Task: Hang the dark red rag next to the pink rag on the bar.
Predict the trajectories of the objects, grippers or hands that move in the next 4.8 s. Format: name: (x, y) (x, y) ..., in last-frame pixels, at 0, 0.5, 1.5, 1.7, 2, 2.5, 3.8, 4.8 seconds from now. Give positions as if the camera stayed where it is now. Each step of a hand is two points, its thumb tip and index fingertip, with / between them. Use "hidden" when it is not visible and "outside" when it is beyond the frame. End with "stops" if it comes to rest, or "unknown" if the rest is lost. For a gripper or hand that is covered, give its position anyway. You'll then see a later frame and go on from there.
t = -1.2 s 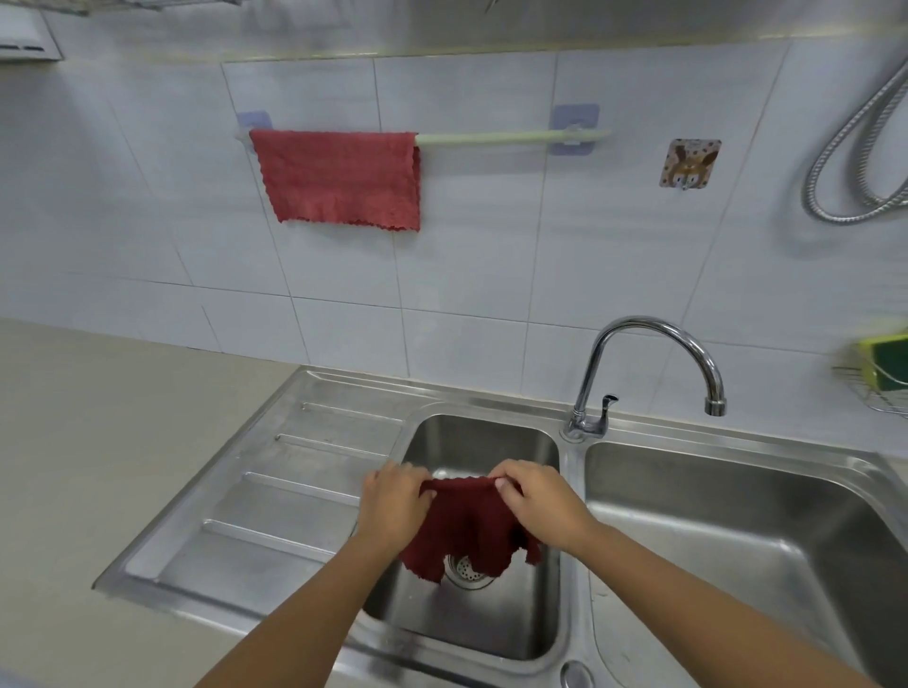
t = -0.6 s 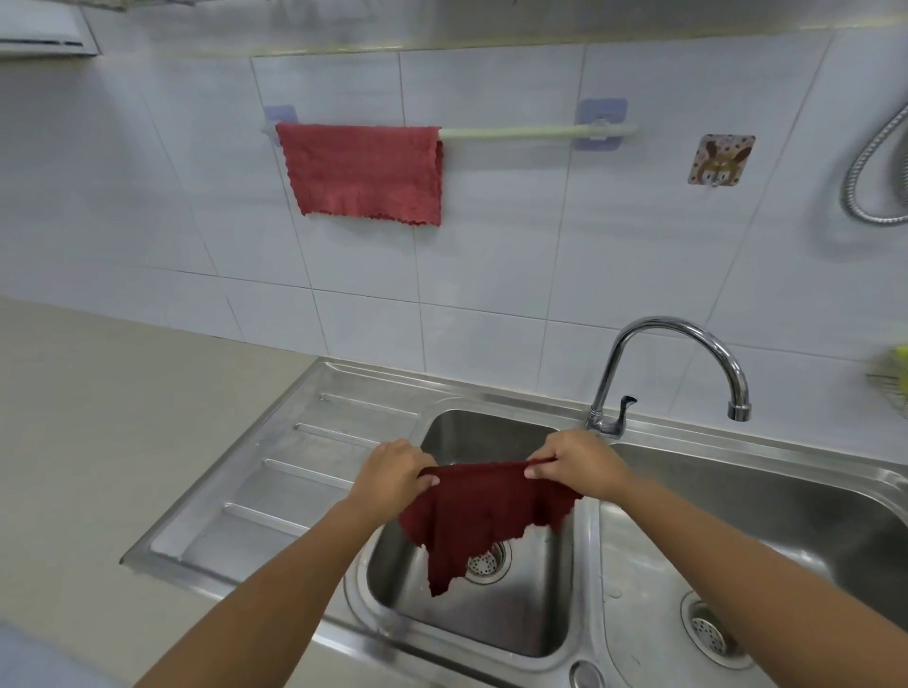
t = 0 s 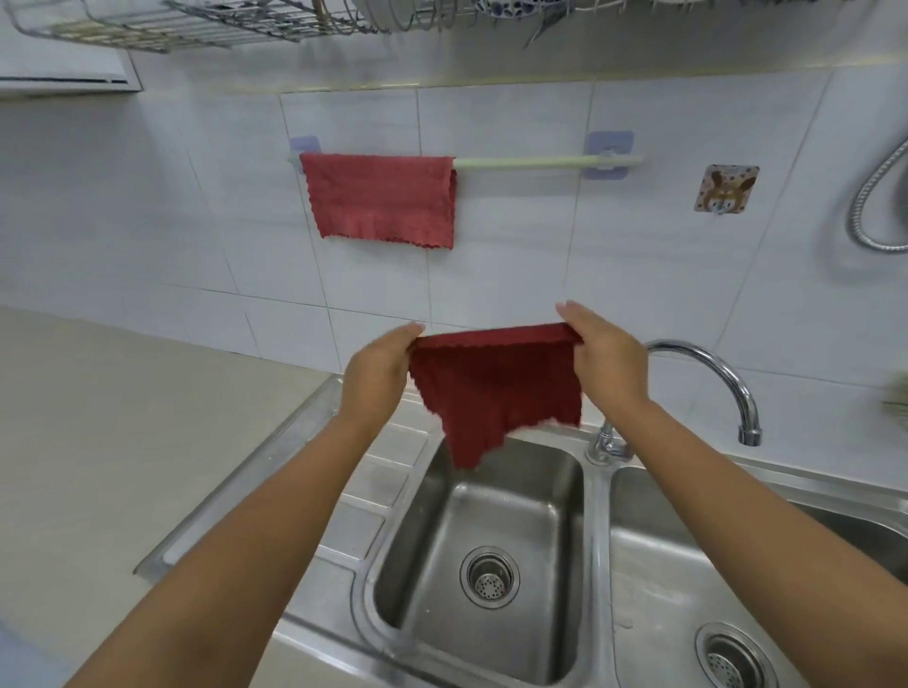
dark red rag: (494, 383) (495, 547) (492, 481) (490, 455) (486, 417) (444, 384) (498, 219) (493, 205)
left hand: (407, 349)/(421, 332) (414, 455)/(433, 453) (406, 402)/(419, 396) (409, 404)/(421, 399) (397, 374)/(405, 375) (388, 310)/(387, 312) (449, 138)/(443, 160) (411, 141)/(413, 153)
right hand: (588, 345)/(562, 308) (568, 469)/(571, 481) (568, 415)/(545, 410) (575, 406)/(563, 401) (556, 382)/(560, 379) (524, 332)/(521, 325) (563, 147)/(581, 166) (576, 161)/(592, 165)

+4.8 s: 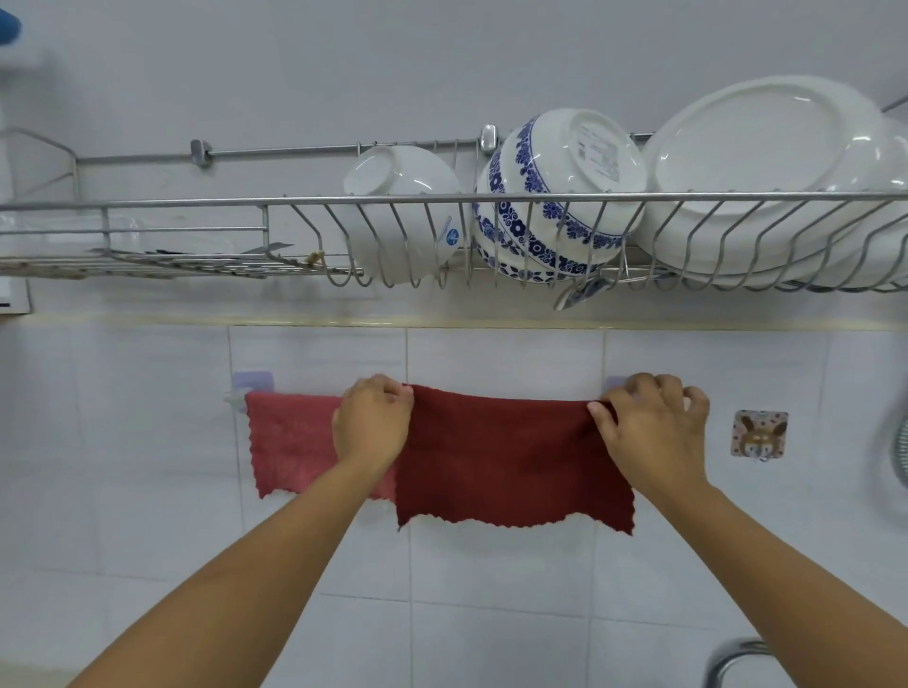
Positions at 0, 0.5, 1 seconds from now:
left hand: (404, 384)/(405, 396) (440, 415)/(441, 397) (449, 425)/(436, 388)

